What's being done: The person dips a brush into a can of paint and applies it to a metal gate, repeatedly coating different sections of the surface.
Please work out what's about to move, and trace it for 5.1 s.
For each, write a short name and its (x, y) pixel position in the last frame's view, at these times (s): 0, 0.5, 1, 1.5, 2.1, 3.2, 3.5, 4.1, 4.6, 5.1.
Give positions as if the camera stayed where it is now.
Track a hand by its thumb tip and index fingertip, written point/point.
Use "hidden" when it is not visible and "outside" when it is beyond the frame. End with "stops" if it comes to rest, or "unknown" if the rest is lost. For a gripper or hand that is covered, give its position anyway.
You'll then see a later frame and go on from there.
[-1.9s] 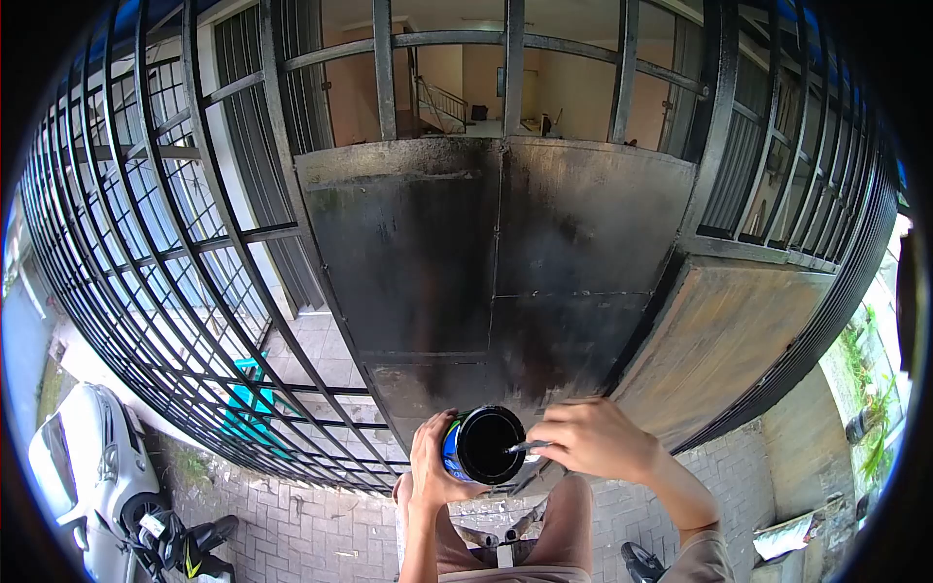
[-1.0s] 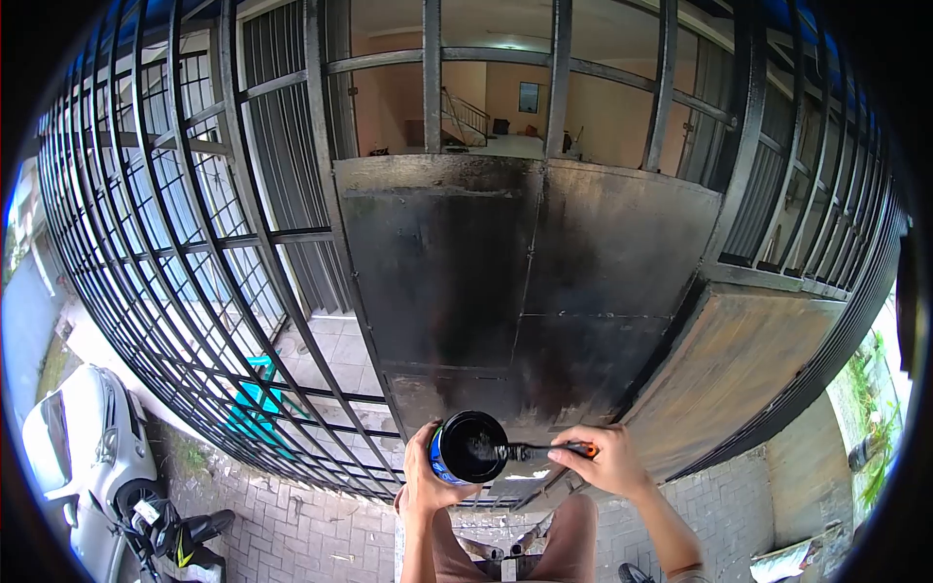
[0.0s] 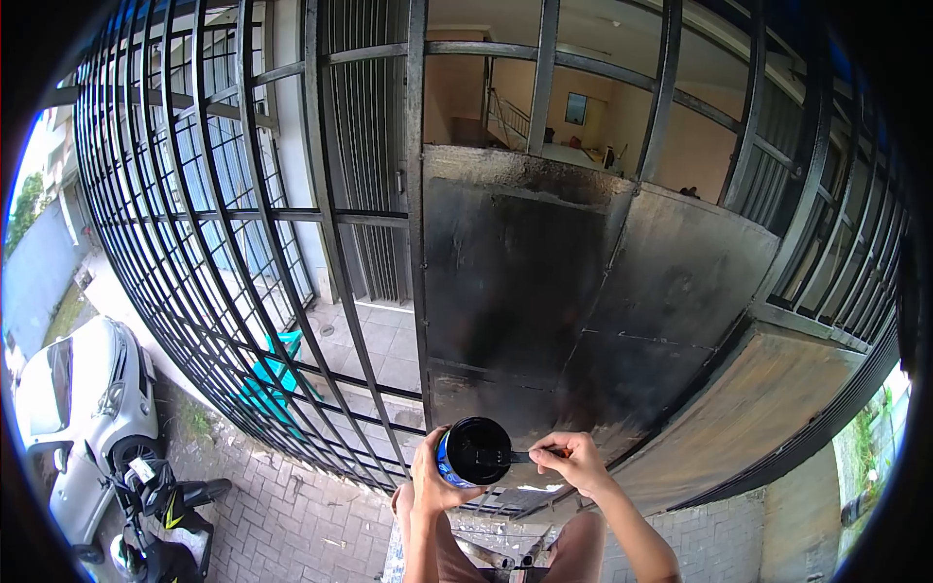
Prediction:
blue can of black paint: (472, 453) (458, 445) (414, 444) (410, 444) (415, 444) (403, 445) (395, 446) (391, 446) (383, 447) (392, 448)
black paintbrush: (522, 456) (506, 446) (483, 435) (464, 450) (472, 426) (451, 450) (445, 418) (441, 450) (442, 407) (443, 429)
left hand: (485, 477)/(443, 429) (476, 471)/(427, 427) (437, 464)/(378, 434) (434, 466)/(375, 433) (436, 467)/(377, 433) (429, 467)/(368, 433) (423, 466)/(361, 434) stops
right hand: (532, 454)/(530, 454) (528, 468)/(523, 471) (490, 460)/(486, 463) (461, 465)/(457, 468) (471, 447)/(466, 448) (435, 478)/(441, 476) (440, 440)/(440, 444) (429, 468)/(438, 471) (436, 434)/(434, 437) (437, 445)/(437, 453)

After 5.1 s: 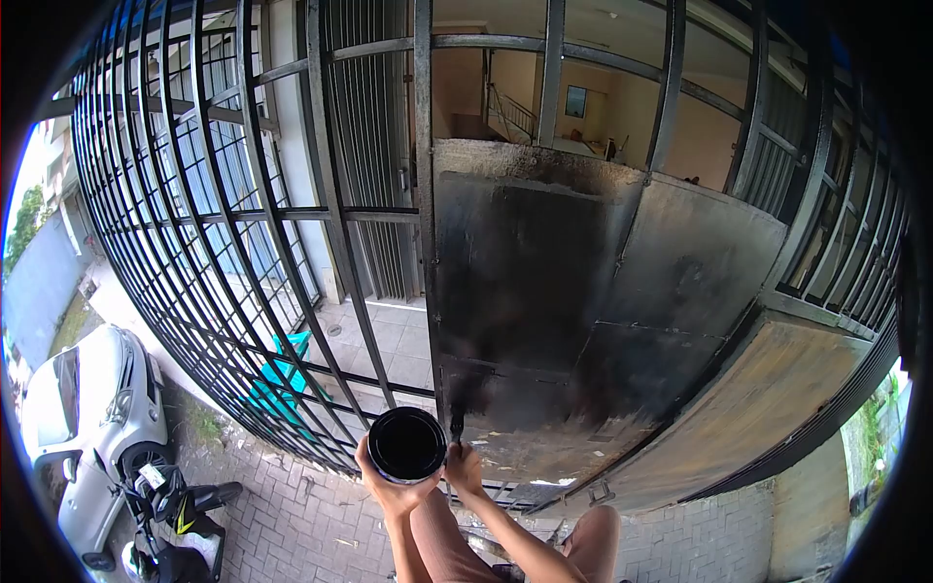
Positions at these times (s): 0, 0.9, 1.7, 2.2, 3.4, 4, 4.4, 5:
black paintbrush: (456, 426) (459, 426) (472, 417) (468, 422) (450, 423) (440, 407) (450, 444) (453, 435)
right hand: (451, 442)/(451, 449) (453, 446)/(451, 450) (469, 434)/(461, 442) (459, 439)/(454, 446) (445, 448)/(450, 451) (439, 435)/(444, 438) (446, 462)/(451, 463) (448, 456)/(455, 459)

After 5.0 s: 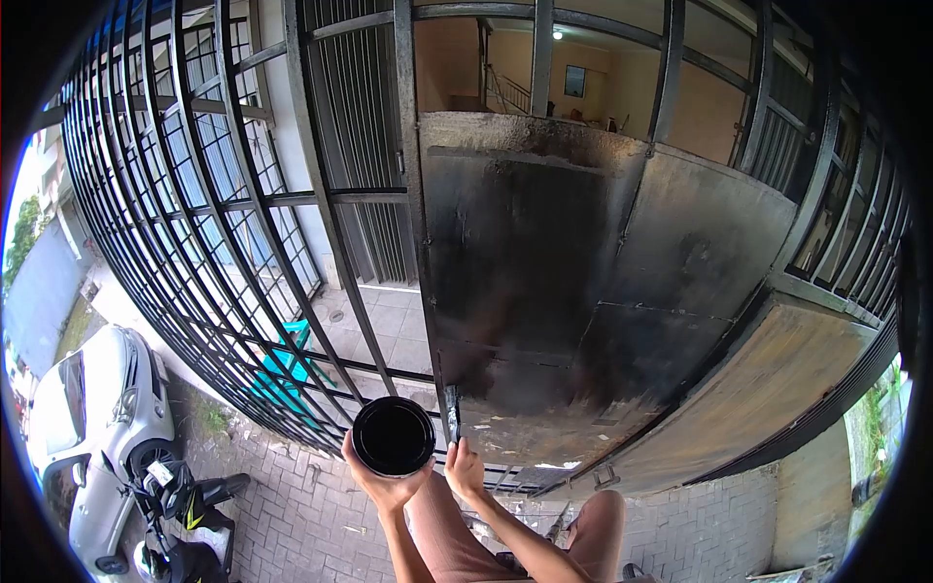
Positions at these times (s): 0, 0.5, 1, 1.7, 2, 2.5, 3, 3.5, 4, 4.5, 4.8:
blue can of black paint: (392, 437) (388, 438) (400, 435) (410, 434) (411, 434) (423, 433) (432, 433) (444, 432) (467, 432) (476, 432) (479, 433)
black paintbrush: (453, 421) (466, 446) (464, 409) (491, 418) (497, 397) (499, 435) (525, 406) (536, 453) (558, 422) stops
left hand: (426, 458)/(356, 428) (423, 458)/(352, 430) (432, 456)/(363, 425) (444, 457)/(374, 423) (446, 456)/(375, 423) (456, 456)/(386, 422) (463, 457)/(397, 419) (474, 459)/(408, 418) (495, 458)/(433, 415) (504, 460)/(439, 417) (507, 460)/(444, 416)
right hand: (449, 443)/(456, 445) (461, 457)/(465, 462) (459, 426)/(459, 437) (482, 429)/(476, 441) (493, 420)/(487, 434) (493, 451)/(493, 457) (521, 433)/(517, 441) (528, 464)/(522, 470) (554, 446)/(547, 457) (546, 449)/(553, 450) (548, 452)/(555, 452)

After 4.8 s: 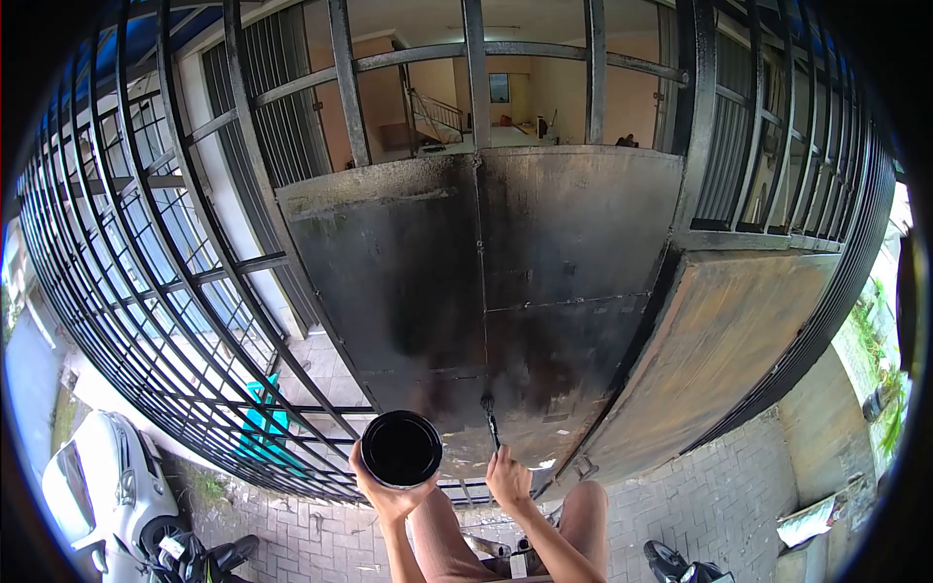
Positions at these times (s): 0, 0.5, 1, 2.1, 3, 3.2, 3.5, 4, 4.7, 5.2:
blue can of black paint: (401, 450) (396, 451) (398, 451) (409, 448) (421, 449) (423, 445) (431, 447) (437, 449) (422, 449) (437, 447)
black paintbrush: (493, 429) (494, 433) (493, 435) (520, 453) (521, 460) (526, 438) (531, 407) (524, 427) (520, 449) (523, 410)
left hand: (433, 472)/(365, 440) (430, 471)/(360, 439) (432, 471)/(362, 438) (441, 471)/(373, 437) (451, 470)/(383, 434) (455, 469)/(389, 432) (462, 471)/(395, 433) (468, 474)/(399, 435) (455, 474)/(386, 435) (466, 473)/(399, 434)
right hand: (494, 458)/(502, 457) (497, 459)/(506, 458) (495, 459)/(503, 460) (518, 463)/(513, 480) (518, 466)/(513, 482) (524, 445)/(518, 463) (533, 426)/(524, 448) (522, 440)/(518, 453) (517, 460)/(511, 476) (526, 429)/(519, 452)

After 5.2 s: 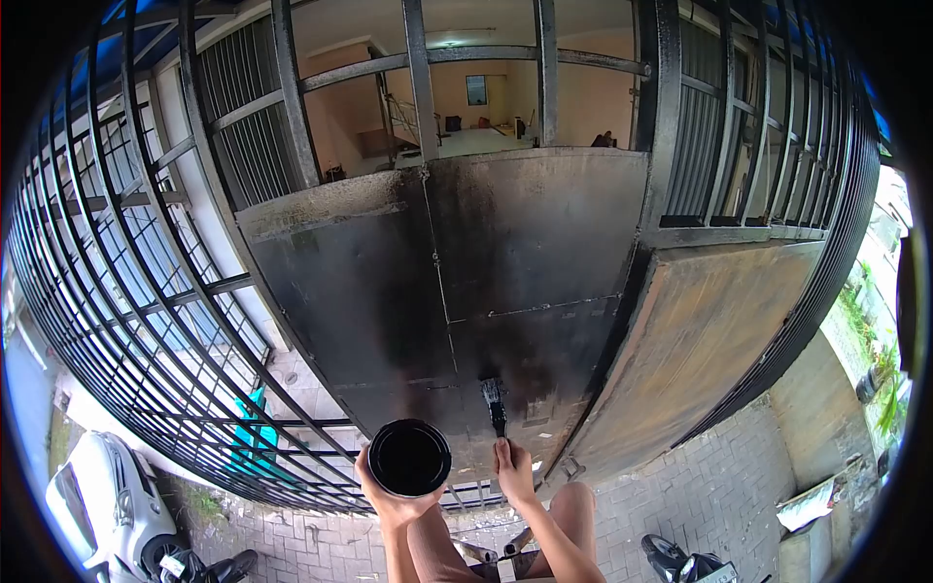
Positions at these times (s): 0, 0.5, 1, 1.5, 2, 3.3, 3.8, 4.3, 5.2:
blue can of black paint: (410, 459) (419, 463) (415, 464) (457, 471) (489, 482) (468, 472) (449, 468) (426, 466) (423, 466)
black paintbrush: (497, 418) (504, 456) (505, 452) (522, 465) (517, 474) (533, 475) (534, 433) (497, 426) (492, 426)
left hand: (440, 483)/(372, 447) (452, 487)/(384, 446) (449, 489)/(378, 448) (460, 491)/(417, 450) (498, 516)/(465, 451) (483, 506)/(439, 445) (468, 501)/(423, 442) (454, 498)/(400, 444) (451, 498)/(398, 442)
right hand: (501, 437)/(496, 460) (501, 464)/(499, 480) (505, 462)/(504, 477) (574, 476)/(568, 458) (531, 466)/(531, 457) (573, 465)/(566, 454) (573, 438)/(572, 425) (511, 455)/(514, 442) (499, 453)/(495, 452)

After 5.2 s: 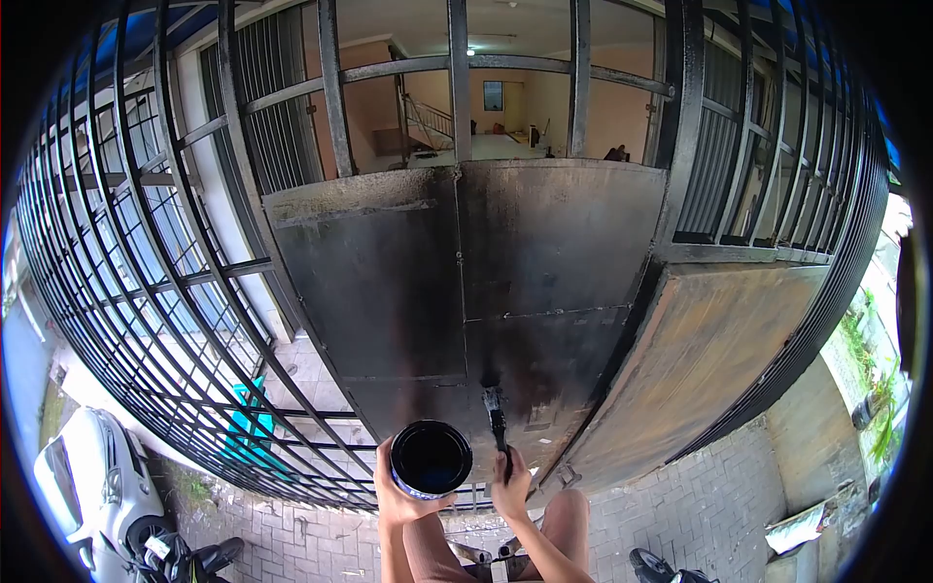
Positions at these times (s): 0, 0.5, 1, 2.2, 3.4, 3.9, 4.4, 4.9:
blue can of black paint: (430, 461) (434, 462) (434, 461) (429, 461) (459, 464) (463, 464) (485, 472) (489, 477)
black paintbrush: (497, 427) (496, 460) (500, 427) (489, 462) (562, 406) (548, 434) (577, 471) (542, 474)
left hand: (456, 494)/(406, 436) (458, 494)/(406, 437) (458, 494)/(407, 436) (454, 495)/(405, 438) (481, 498)/(434, 437) (490, 498)/(437, 438) (487, 496)/(445, 444) (490, 497)/(449, 446)
right hand: (502, 454)/(498, 453) (494, 476)/(489, 483) (502, 450)/(501, 457) (490, 477)/(488, 485) (564, 428)/(555, 443) (551, 451)/(544, 462) (618, 480)/(620, 463) (582, 479)/(566, 470)

